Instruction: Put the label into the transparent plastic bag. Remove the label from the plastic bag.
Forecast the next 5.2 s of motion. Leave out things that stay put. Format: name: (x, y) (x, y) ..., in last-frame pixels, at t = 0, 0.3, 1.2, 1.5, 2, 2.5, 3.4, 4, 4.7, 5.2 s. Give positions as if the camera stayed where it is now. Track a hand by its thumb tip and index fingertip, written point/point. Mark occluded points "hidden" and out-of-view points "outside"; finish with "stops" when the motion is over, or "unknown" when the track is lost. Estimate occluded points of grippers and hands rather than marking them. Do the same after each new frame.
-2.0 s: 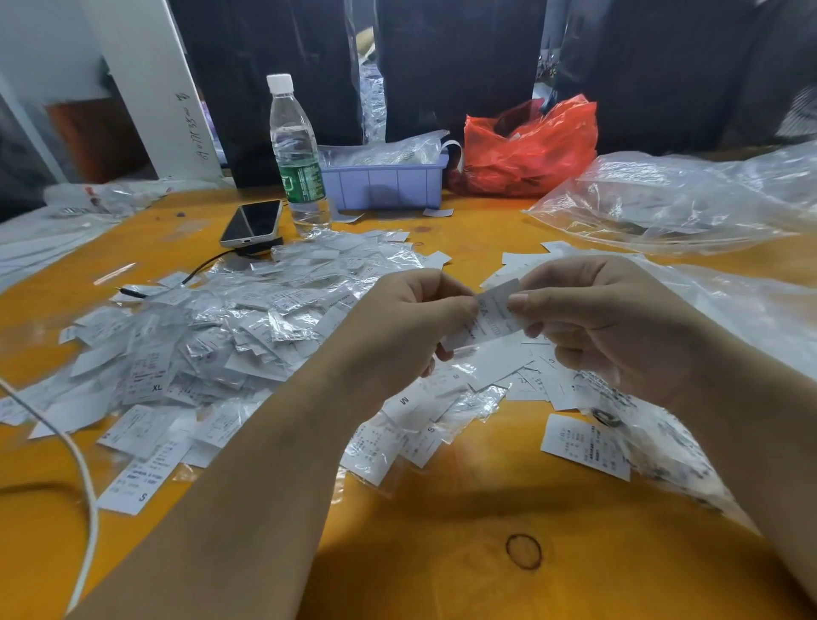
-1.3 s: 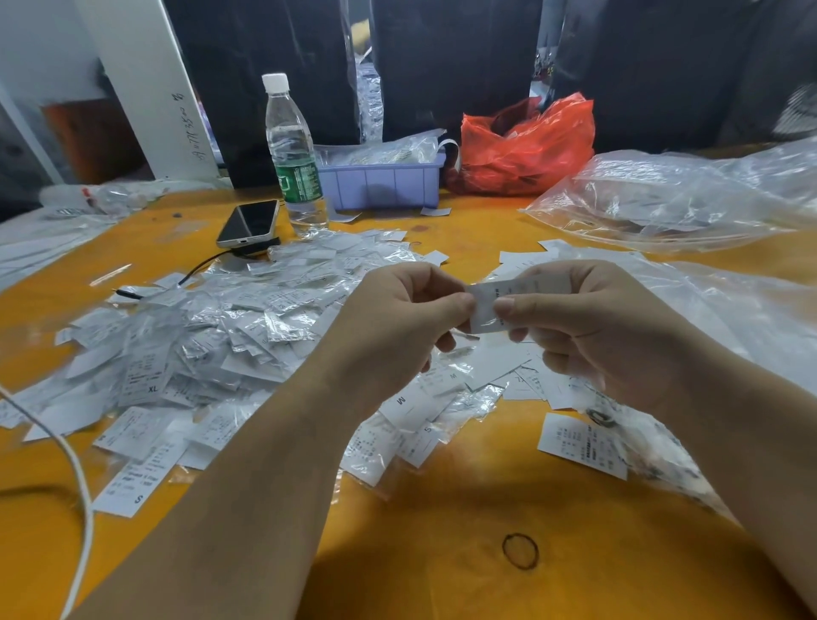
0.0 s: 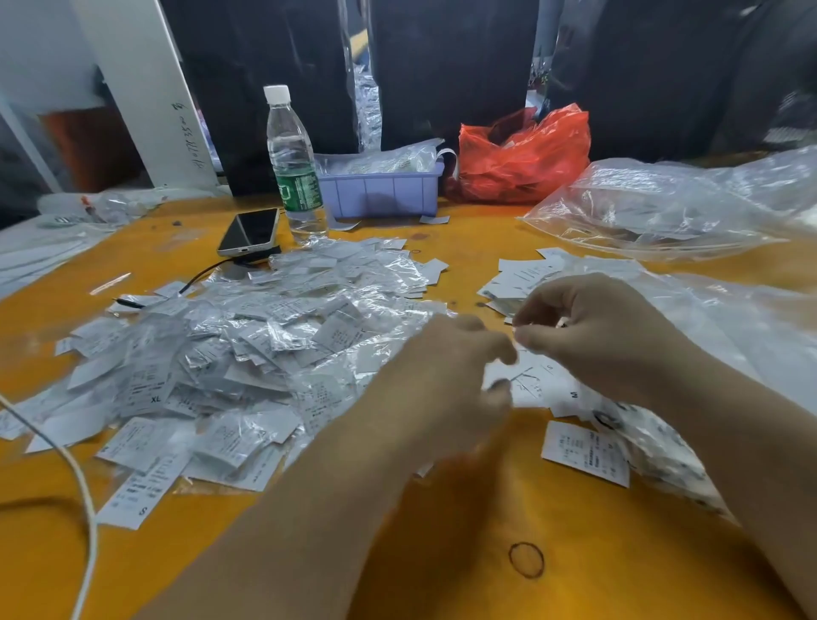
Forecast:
white XL label: (500, 372) hidden hidden hidden hidden hidden hidden (525, 387) (487, 373) (461, 363)
small clear plastic bag: hidden hidden hidden hidden hidden hidden (626, 384) (545, 332) (471, 331) (472, 313)
large clear bag with printed warning: (715, 352) (681, 370) (740, 365) (760, 383) (750, 388) (774, 401) (780, 405) (687, 340) stops
left hand: (511, 369)/(521, 348) (531, 389)/(539, 384) (547, 386)/(543, 377) (543, 387)/(551, 376) (540, 389)/(552, 378) (535, 392)/(553, 385) (515, 380)/(552, 359) (503, 350)/(526, 362) (431, 294)/(439, 295) (434, 290)/(454, 319)
right hand: (514, 329)/(513, 332) (608, 363)/(611, 367) (577, 370)/(638, 351) (562, 382)/(615, 395) (606, 408)/(675, 450) (613, 418)/(686, 467) (600, 367)/(605, 387) (551, 349)/(530, 309) (474, 321)/(470, 326) (490, 302)/(493, 322)

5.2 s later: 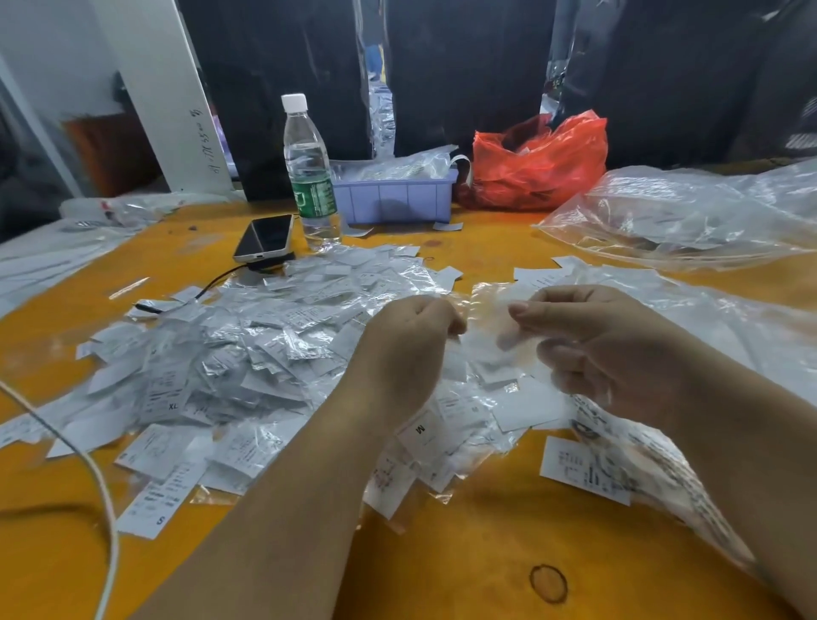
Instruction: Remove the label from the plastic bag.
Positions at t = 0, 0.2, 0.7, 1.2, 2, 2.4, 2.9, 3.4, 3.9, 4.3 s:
white XL label: (481, 377) (472, 373) (447, 350) (474, 378) (437, 304) (446, 306) (472, 303) (483, 316) (485, 347) (486, 390)
small clear plastic bag: (492, 326) (512, 344) (560, 342) (531, 339) (506, 361) (503, 370) (553, 360) (555, 361) (545, 368) (552, 380)
left hand: (452, 302)/(472, 331) (496, 315)/(491, 345) (473, 294)/(464, 317) (514, 325)/(511, 351) (438, 291)/(428, 256) (453, 299)/(428, 247) (458, 286)/(485, 295) (478, 295)/(503, 302) (508, 328)/(520, 316) (511, 371)/(527, 318)
right hand: (511, 316)/(513, 335) (504, 321)/(525, 331) (530, 325)/(570, 318) (496, 316)/(493, 334) (487, 360)/(497, 370) (489, 370)/(486, 374) (508, 348)/(503, 348) (509, 353)/(507, 358) (512, 363)/(491, 364) (516, 372)/(499, 380)

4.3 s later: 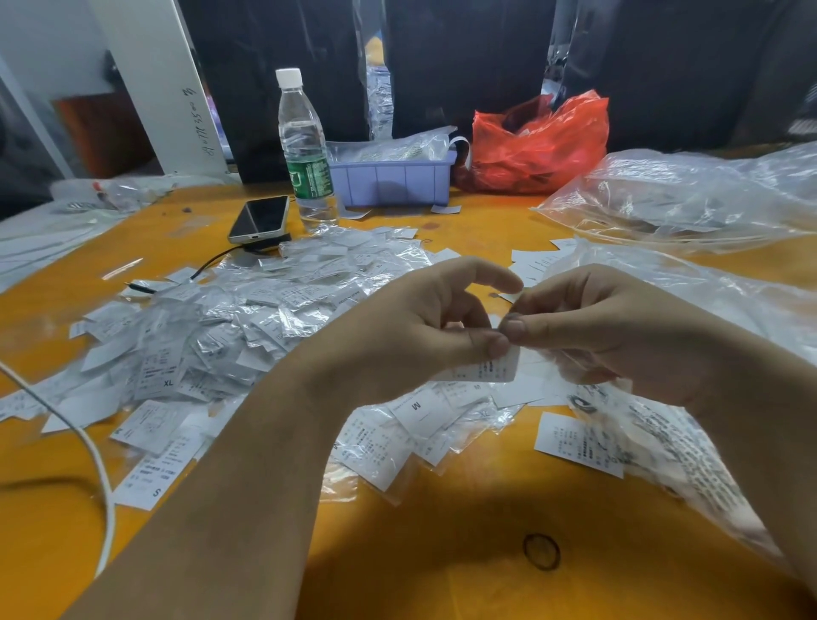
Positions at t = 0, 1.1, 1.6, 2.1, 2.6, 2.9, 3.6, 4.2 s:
white XL label: (483, 364) (458, 289) (472, 304) (484, 321) (462, 278) (472, 296) (503, 312) (499, 313)
small clear plastic bag: (549, 352) (545, 341) (548, 335) (534, 322) (505, 268) (514, 263) (553, 247) (554, 242)
left hand: (508, 345)/(524, 292) (461, 285)/(473, 284) (475, 297)/(488, 300) (498, 299)/(499, 314) (466, 273)/(461, 283) (486, 284)/(472, 292) (504, 307)/(510, 320) (504, 301)/(511, 317)
right hand: (512, 343)/(496, 353) (513, 334)/(500, 344) (511, 325)/(511, 336) (509, 317)/(503, 324) (502, 313)/(500, 322) (500, 280)/(517, 315) (537, 256)/(540, 252) (533, 254)/(549, 280)

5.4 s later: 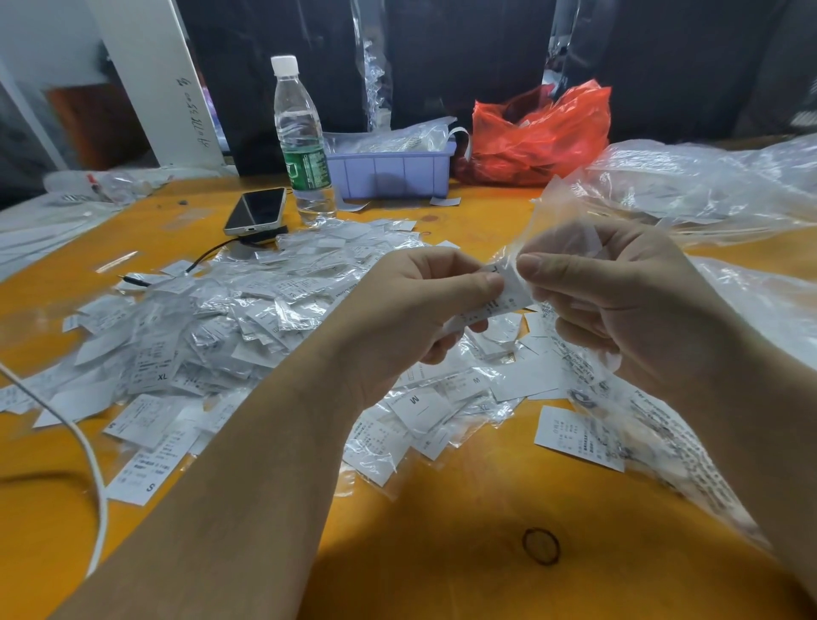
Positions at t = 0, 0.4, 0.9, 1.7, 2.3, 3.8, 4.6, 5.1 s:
white XL label: (495, 297) (482, 282) (482, 291) (472, 274) (479, 266) (493, 256) (499, 290) (503, 282)
small clear plastic bag: (551, 236) (543, 241) (539, 248) (520, 236) (531, 227) (534, 237) (541, 278) (526, 281)
left hand: (496, 286)/(496, 300) (488, 276)/(485, 288) (498, 273)/(497, 279) (482, 257)/(481, 272) (484, 254)/(482, 262) (494, 270)/(494, 283) (499, 303)/(500, 308) (493, 291)/(499, 289)
right hand: (524, 270)/(523, 272) (511, 281)/(508, 287) (505, 269)/(503, 307) (505, 272)/(498, 312) (515, 265)/(513, 291) (507, 270)/(524, 309) (516, 273)/(523, 291) (509, 285)/(521, 304)

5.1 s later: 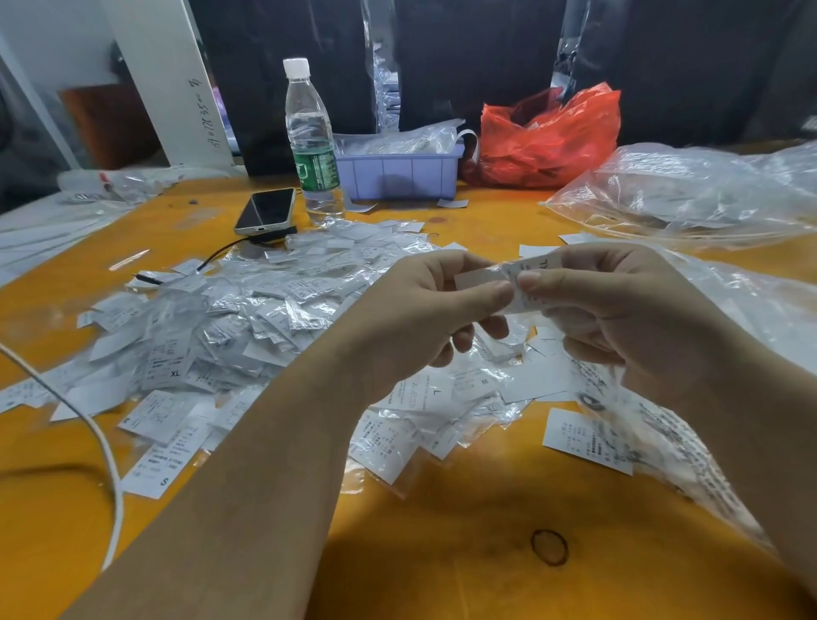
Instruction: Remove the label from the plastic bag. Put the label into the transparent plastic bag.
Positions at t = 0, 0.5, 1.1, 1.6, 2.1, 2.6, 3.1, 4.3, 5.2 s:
white XL label: (513, 284) (533, 281) (529, 277) (617, 311) (594, 324) (224, 367) stops
small clear plastic bag: (536, 284) (539, 282) (533, 280) (608, 310) (603, 325) (227, 368) stops
white L label: (534, 380) (534, 380) (534, 380) (534, 380) (534, 380) (534, 380) (548, 366) (486, 250) (482, 251)
small clear plastic bag: hidden hidden hidden hidden hidden hidden (562, 314) (570, 330) (582, 318)
left hand: (503, 293)/(509, 291) (484, 288)/(504, 298) (495, 289)/(489, 311) (540, 311)/(526, 304) (544, 322)/(541, 329) (506, 324)/(507, 303) (544, 341)/(525, 362) (487, 271)/(490, 272) (498, 284)/(504, 268)
right hand: (520, 287)/(532, 307) (520, 281)/(518, 293) (514, 294)/(525, 313) (600, 298)/(608, 306) (648, 342)/(659, 357) (550, 326)/(544, 331) (550, 334)/(536, 305) (519, 328)/(509, 281) (544, 279)/(545, 268)

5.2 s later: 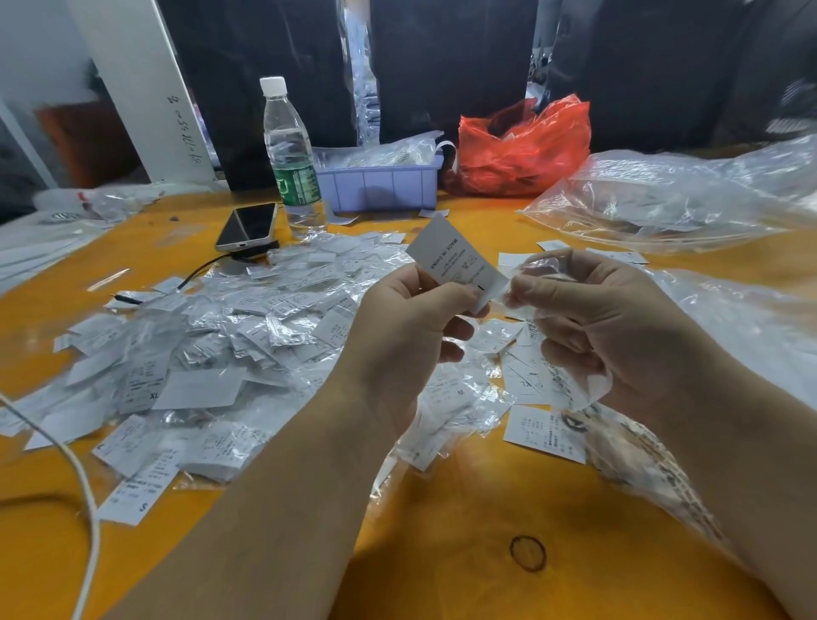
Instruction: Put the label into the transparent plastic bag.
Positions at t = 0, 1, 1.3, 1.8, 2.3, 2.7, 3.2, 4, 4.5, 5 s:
white L label: (456, 263) (463, 265) (464, 263) (466, 271) (471, 291) (468, 291) (482, 303) (517, 325) (507, 328) hidden
small clear plastic bag: (551, 326) (536, 296) (530, 293) (535, 283) (534, 291) (531, 286) (518, 309) (522, 326) (511, 329) hidden
left hand: (472, 295)/(478, 279) (482, 286)/(476, 276) (482, 283)/(476, 275) (493, 303)/(491, 286) (472, 283)/(472, 295) (473, 283)/(476, 293) (498, 292)/(500, 307) (475, 294)/(511, 309) (472, 287)/(495, 293) (400, 331)/(393, 305)
right hand: (513, 290)/(516, 279) (492, 310)/(500, 268) (482, 311)/(495, 257) (499, 300)/(502, 245) (496, 304)/(499, 259) (507, 300)/(504, 244) (492, 306)/(495, 251) (492, 310)/(496, 257) (494, 311)/(499, 312) (514, 356)/(513, 337)

